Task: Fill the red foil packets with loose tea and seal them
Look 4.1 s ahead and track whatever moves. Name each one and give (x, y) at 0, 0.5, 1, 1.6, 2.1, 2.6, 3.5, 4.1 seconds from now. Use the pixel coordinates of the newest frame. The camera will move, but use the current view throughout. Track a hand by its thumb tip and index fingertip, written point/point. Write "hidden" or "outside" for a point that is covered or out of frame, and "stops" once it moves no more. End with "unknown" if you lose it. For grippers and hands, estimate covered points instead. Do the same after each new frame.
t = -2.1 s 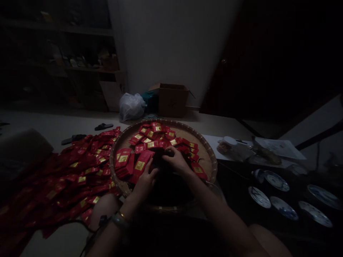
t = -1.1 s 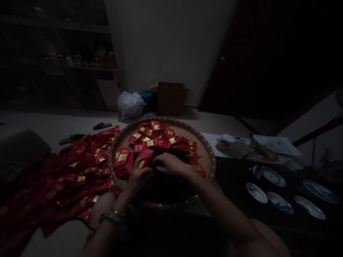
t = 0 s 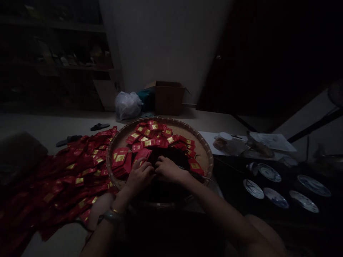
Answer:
red foil tea packet: (151, 171) (149, 171) (148, 172) (151, 170) (150, 174) (154, 174) (154, 179) (154, 181)
left hand: (154, 171)/(155, 172) (149, 169)/(151, 164) (147, 171)/(151, 171) (147, 168)/(152, 168) (148, 171)/(152, 172) (152, 172)/(157, 172) (149, 179)/(152, 182) (148, 184)/(152, 188)
right hand: (155, 177)/(156, 176) (164, 161)/(158, 153) (162, 169)/(158, 166) (156, 166)/(149, 164) (167, 153)/(163, 150) (157, 176)/(158, 170) (162, 179)/(159, 179) (157, 189)/(154, 183)

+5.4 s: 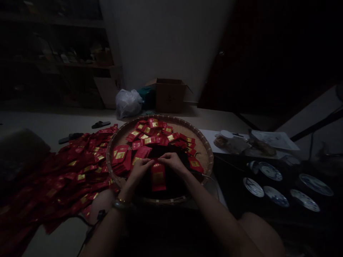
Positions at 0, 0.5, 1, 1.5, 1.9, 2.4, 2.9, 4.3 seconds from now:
black handheld heat sealer: (192, 173) (192, 173) (184, 168) (174, 164) (165, 168) (167, 167) (166, 166) (187, 168)
left hand: (156, 161)/(154, 163) (163, 172)/(161, 168) (161, 173)/(160, 169) (163, 174)/(162, 168) (164, 177)/(162, 169) (165, 177)/(163, 173) (164, 179)/(163, 172) (158, 168)/(159, 173)
right hand: (157, 159)/(158, 160) (155, 163)/(155, 164) (181, 173)/(180, 166) (172, 170)/(169, 160) (164, 171)/(160, 167) (165, 172)/(162, 164) (165, 171)/(161, 165) (156, 169)/(157, 170)

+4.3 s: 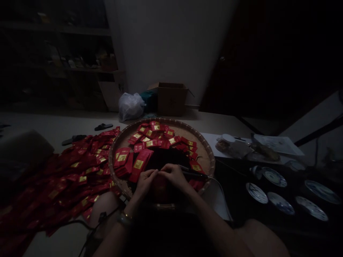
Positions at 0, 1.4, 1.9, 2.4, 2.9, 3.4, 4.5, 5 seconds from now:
red foil tea packet: (159, 185) (156, 177) (157, 183) (159, 183) (164, 178) (163, 182) (160, 183) hidden
left hand: (160, 171)/(160, 176) (151, 172)/(159, 167) (154, 172)/(154, 163) (160, 172)/(161, 174) (163, 172)/(168, 172) (162, 187)/(166, 169) (156, 183)/(164, 175) (152, 180)/(155, 175)
right hand: (157, 172)/(158, 173) (161, 172)/(163, 155) (162, 170)/(158, 167) (163, 176)/(161, 180) (162, 183)/(162, 189) (161, 168)/(155, 180) (160, 179)/(161, 188) (180, 172)/(177, 165)

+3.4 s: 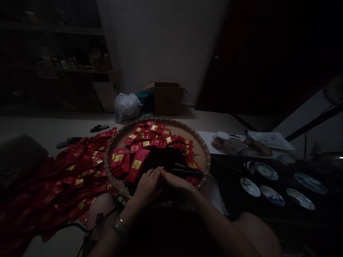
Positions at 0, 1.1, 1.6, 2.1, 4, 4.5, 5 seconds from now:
black handheld heat sealer: (185, 170) (185, 170) (185, 168) (194, 160) stops
left hand: (159, 186)/(162, 168) (153, 183)/(161, 174) (149, 180)/(152, 175) (149, 179)/(149, 175) unknown
right hand: (157, 168)/(152, 180) (157, 178)/(158, 187) (176, 171)/(173, 164) (191, 159)/(190, 153) (165, 154)/(164, 150) (150, 165)/(150, 156) (153, 174)/(148, 172)

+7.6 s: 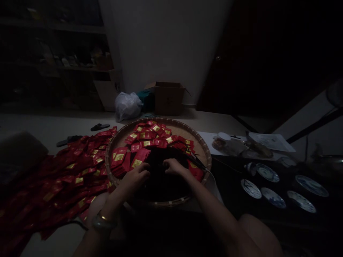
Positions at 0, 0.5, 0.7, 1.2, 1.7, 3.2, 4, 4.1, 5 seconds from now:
red foil tea packet: (148, 173) (150, 169) (151, 170) (152, 174) (152, 175) (154, 174) (155, 179) (156, 177) (157, 176)
left hand: (146, 173)/(152, 172) (149, 173)/(153, 173) (150, 174)/(153, 175) (150, 172)/(152, 174) (153, 175)/(153, 176) (158, 175)/(158, 169) (154, 162)/(157, 163) (157, 166)/(157, 161) (159, 184)/(159, 163)
right hand: (168, 171)/(163, 168) (157, 169)/(151, 170) (158, 169)/(151, 167) (158, 175)/(155, 172) (156, 180)/(153, 176) (156, 173)/(154, 166) (156, 161)/(159, 164) (156, 160)/(159, 163) (159, 178)/(157, 177)

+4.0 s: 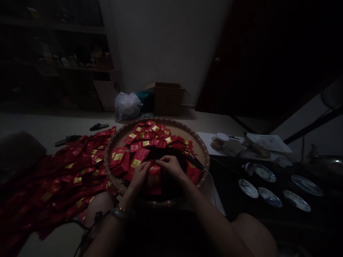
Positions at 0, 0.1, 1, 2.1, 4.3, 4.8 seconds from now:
black handheld heat sealer: (195, 162) (195, 162) (195, 162) (195, 162) hidden (162, 169)
left hand: (152, 161)/(155, 163) (156, 166)/(155, 161) (158, 183)/(157, 163) (149, 179)/(153, 177) (161, 178)/(158, 172) (164, 181)/(162, 175)
right hand: (155, 161)/(158, 164) (155, 160)/(158, 162) (158, 177)/(156, 177) (161, 175)/(157, 168) unknown

